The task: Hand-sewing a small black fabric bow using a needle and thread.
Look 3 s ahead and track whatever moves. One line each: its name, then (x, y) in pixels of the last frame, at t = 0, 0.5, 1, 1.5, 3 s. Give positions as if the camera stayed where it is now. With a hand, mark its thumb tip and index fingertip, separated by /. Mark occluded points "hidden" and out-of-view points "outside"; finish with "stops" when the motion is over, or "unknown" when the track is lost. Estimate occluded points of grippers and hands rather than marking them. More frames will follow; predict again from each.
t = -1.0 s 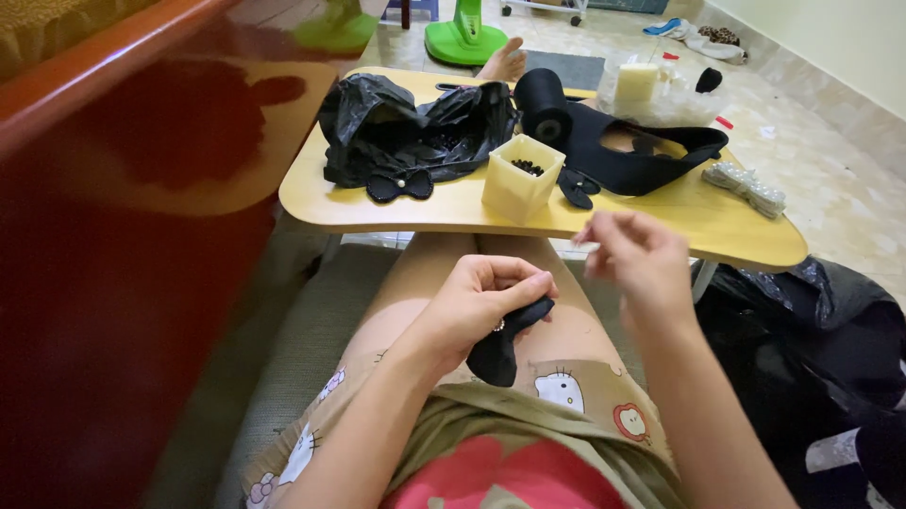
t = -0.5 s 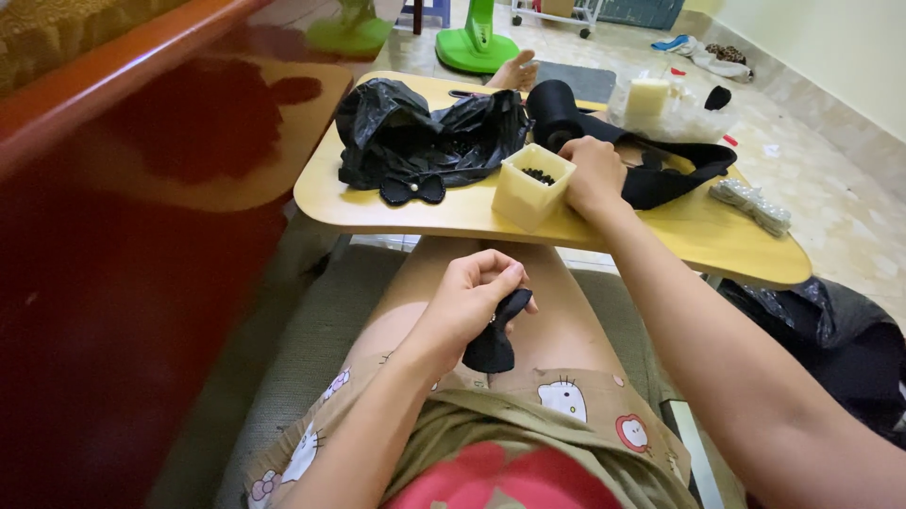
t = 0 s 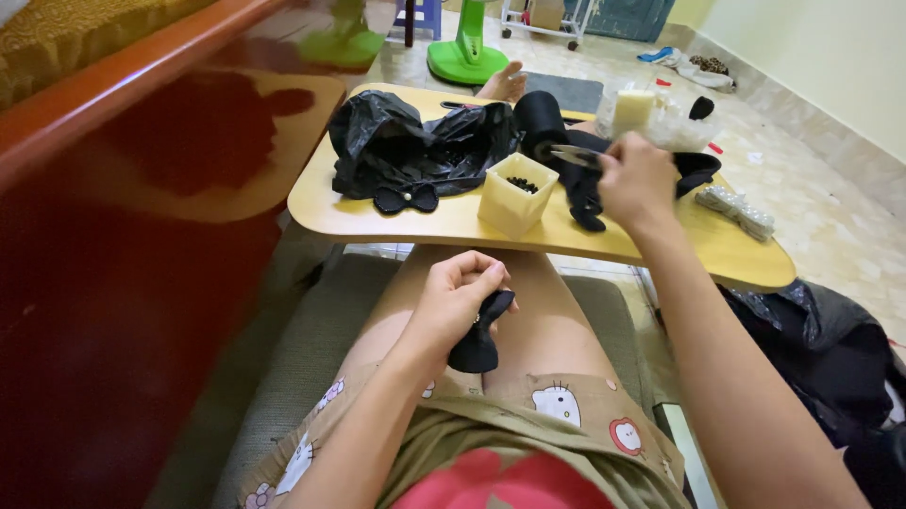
black thread snips: (583, 157) (601, 162) (636, 175) (532, 270) (533, 311)
right hand: (598, 163)/(602, 164) (615, 167)/(614, 162) (635, 185)/(637, 175) (548, 280)/(524, 263) (525, 282)/(563, 342)

